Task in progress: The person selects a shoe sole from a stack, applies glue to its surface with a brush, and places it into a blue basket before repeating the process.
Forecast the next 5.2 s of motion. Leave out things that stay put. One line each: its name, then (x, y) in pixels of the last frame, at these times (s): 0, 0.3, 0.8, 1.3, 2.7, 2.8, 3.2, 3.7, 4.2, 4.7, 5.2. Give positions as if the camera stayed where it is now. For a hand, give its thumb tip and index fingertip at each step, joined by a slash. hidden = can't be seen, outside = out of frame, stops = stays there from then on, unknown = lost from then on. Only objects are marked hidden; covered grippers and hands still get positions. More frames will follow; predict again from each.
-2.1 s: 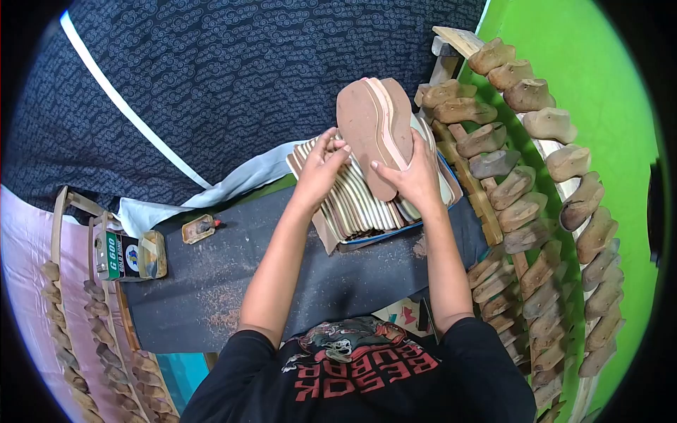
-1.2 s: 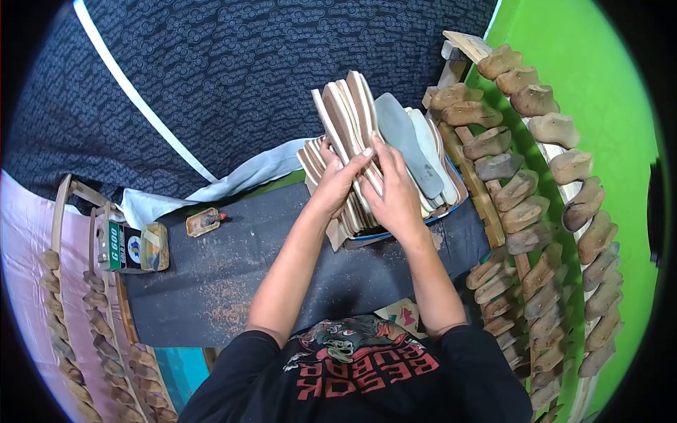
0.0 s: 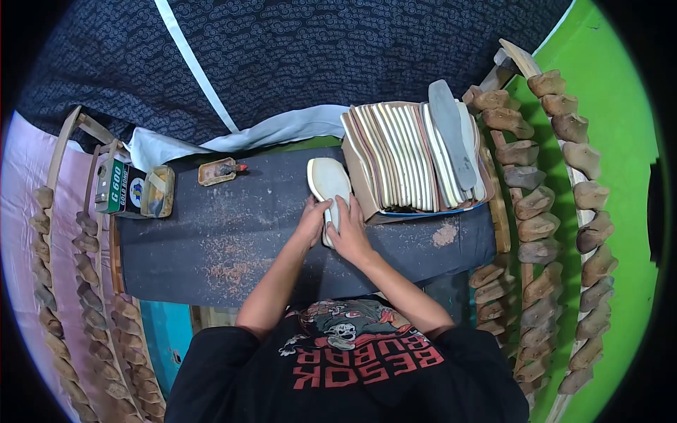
small stack of cream shoe soles: (328, 196) (334, 193) (305, 200) stops
pink shoe sole: (332, 196) (329, 195) (333, 202) (333, 213) (203, 244) (203, 243) (212, 237) (215, 235) (211, 218) (210, 222) (212, 226)
red-handled glue brush: (234, 168) (234, 168) (234, 168) (234, 168) (212, 164) (208, 163) (204, 167) (220, 154) (186, 160) (175, 218) (181, 186)
left hand: (331, 199)/(328, 192) (336, 201)/(334, 196) (322, 195)/(306, 186) (314, 200)/(321, 193) (188, 234)/(209, 225) (187, 233)/(207, 223) (195, 228)/(214, 217) (197, 226)/(218, 216) (192, 209)/(214, 201) (192, 209)/(212, 203) (196, 215)/(216, 212)
right hand: (332, 226)/(341, 197) (334, 224)/(343, 196) (338, 219)/(351, 191) (349, 225)/(340, 199) (211, 160)/(215, 158) (207, 159)/(211, 156) (207, 163)/(208, 157) (228, 145)/(225, 147) (192, 151)/(194, 149) (183, 219)/(181, 210) (188, 181)/(187, 172)

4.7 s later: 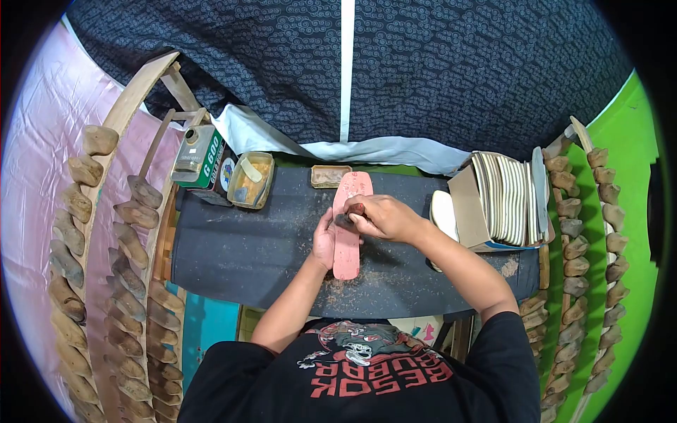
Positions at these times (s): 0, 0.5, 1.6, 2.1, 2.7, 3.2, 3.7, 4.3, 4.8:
pink shoe sole: (348, 226) (350, 231) (345, 228) (346, 223) (355, 224) (366, 230) (364, 229) (353, 233) (348, 235)
red-handled glue brush: (351, 215) (363, 183) (363, 184) (369, 216) (389, 209) (402, 182) (396, 193) (364, 219) (357, 210)
left hand: (329, 208)/(354, 208) (332, 216)/(358, 218) (328, 211)/(353, 211) (325, 204)/(354, 206) (335, 204)/(363, 206) (344, 209)/(377, 215) (343, 209)/(373, 214) (332, 213)/(360, 217) (328, 217)/(357, 220)
right hand: (354, 218)/(352, 208) (366, 180)/(367, 170) (365, 185)/(363, 177) (374, 221)/(369, 210) (390, 217)/(388, 206) (401, 191)/(400, 179) (397, 195)/(393, 186) (364, 225)/(363, 215) (361, 217)/(355, 208)

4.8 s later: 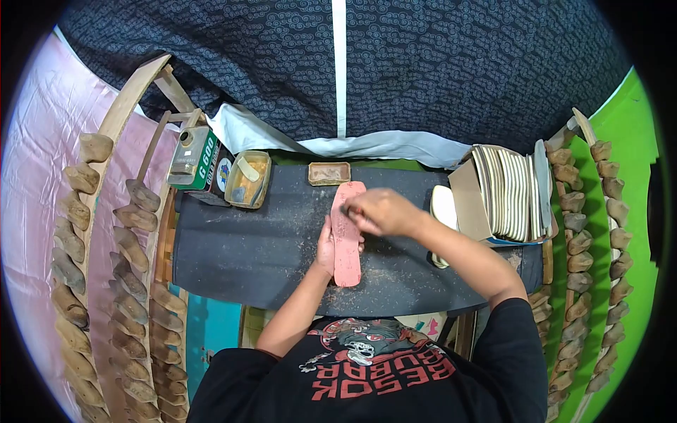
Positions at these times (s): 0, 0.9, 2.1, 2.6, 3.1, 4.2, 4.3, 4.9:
pink shoe sole: (346, 234) (305, 243) (338, 205) (331, 212) (344, 212) (340, 205) (340, 206) (342, 201)
red-handled glue brush: (352, 209) (334, 163) (340, 226) (330, 205) (350, 173) (343, 246) (346, 243) (359, 232)
left hand: (325, 216)/(355, 218) (286, 237)/(306, 227) (321, 190)/(343, 183) (311, 194)/(331, 185) (330, 195)/(349, 192) (321, 194)/(346, 189) (322, 195)/(346, 190) (320, 189)/(346, 184)
right hand: (357, 216)/(350, 207) (332, 158)/(337, 157) (340, 231)/(339, 219) (335, 208)/(334, 201) (352, 170)/(350, 164) (344, 250)/(345, 244) (350, 240)/(350, 233) (359, 233)/(360, 225)

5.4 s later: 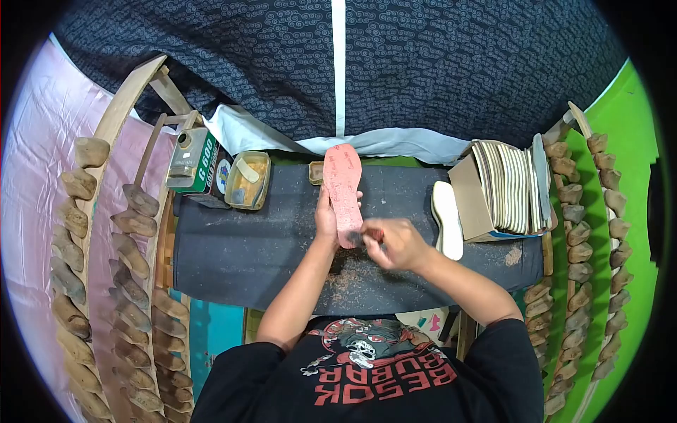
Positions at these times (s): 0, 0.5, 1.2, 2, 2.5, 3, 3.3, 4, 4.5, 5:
pink shoe sole: (344, 195) (355, 202) (361, 206) (366, 210) (354, 211) (352, 214) (355, 215) (358, 218) (351, 214) (350, 214)
red-handled glue brush: (363, 235) (372, 183) (388, 173) (395, 144) (358, 206) (358, 205) (368, 181) (368, 167) (356, 211) (354, 203)
left hand: (322, 187)/(345, 180) (337, 189)/(356, 183) (342, 192)/(363, 186) (343, 192)/(374, 198) (329, 193)/(356, 189) (323, 193)/(356, 191) (336, 196)/(364, 199) (331, 195)/(367, 201) (319, 196)/(354, 196) (324, 193)/(358, 193)
right hand: (367, 238)/(368, 230) (372, 186)/(377, 181) (389, 172)/(391, 167) (397, 143)/(399, 138) (365, 208)/(363, 200) (363, 210)/(362, 204) (370, 183)/(370, 174) (368, 171)/(369, 164) (359, 208)/(357, 203) (358, 207)/(358, 198)

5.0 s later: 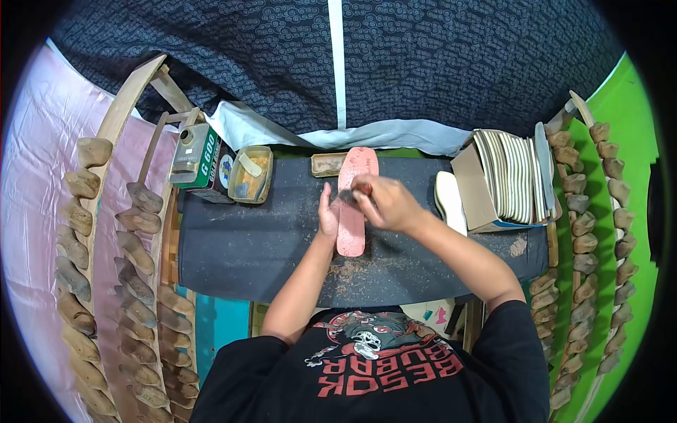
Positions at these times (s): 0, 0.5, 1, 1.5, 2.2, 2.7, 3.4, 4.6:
pink shoe sole: (352, 204) (361, 201) (354, 190) (364, 190) (359, 202) (350, 208) (329, 229) (368, 264)
red-handled glue brush: (354, 192) (370, 161) (364, 218) (388, 177) (387, 170) (366, 198) (355, 153) (350, 157)
left hand: (326, 184)/(359, 183) (343, 183)/(370, 183) (335, 177)/(358, 171) (340, 174)/(365, 167) (336, 185)/(365, 185) (323, 192)/(355, 191) (305, 215)/(335, 218) (363, 244)/(379, 256)
right hand: (359, 195)/(359, 187) (372, 157)/(376, 154) (363, 219)/(367, 210) (392, 175)/(392, 171) (394, 166)/(393, 161) (369, 198)/(369, 191) (357, 145)/(356, 150) (399, 214)/(381, 242)

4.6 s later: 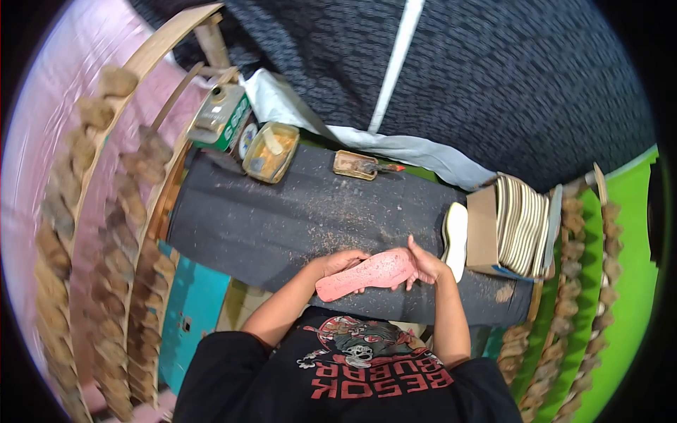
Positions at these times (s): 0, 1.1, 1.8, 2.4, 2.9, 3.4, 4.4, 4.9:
pink shoe sole: (367, 274) (309, 317) (284, 393) (264, 382) (267, 374) (257, 362) (250, 354) (250, 354)
left hand: (368, 254)/(379, 268) (265, 342)/(273, 332) (268, 415)/(270, 407) (254, 402)/(259, 395) (252, 390)/(259, 386) (248, 374)/(252, 374) (239, 375)/(240, 375) (243, 389)/(246, 385)
right hand: (412, 234)/(386, 255) (330, 291)/(327, 304) (284, 373)/(294, 376) (257, 361)/(267, 366) (265, 356)/(270, 351) (256, 351)/(260, 347) (251, 357)/(253, 353) (260, 378)/(261, 374)

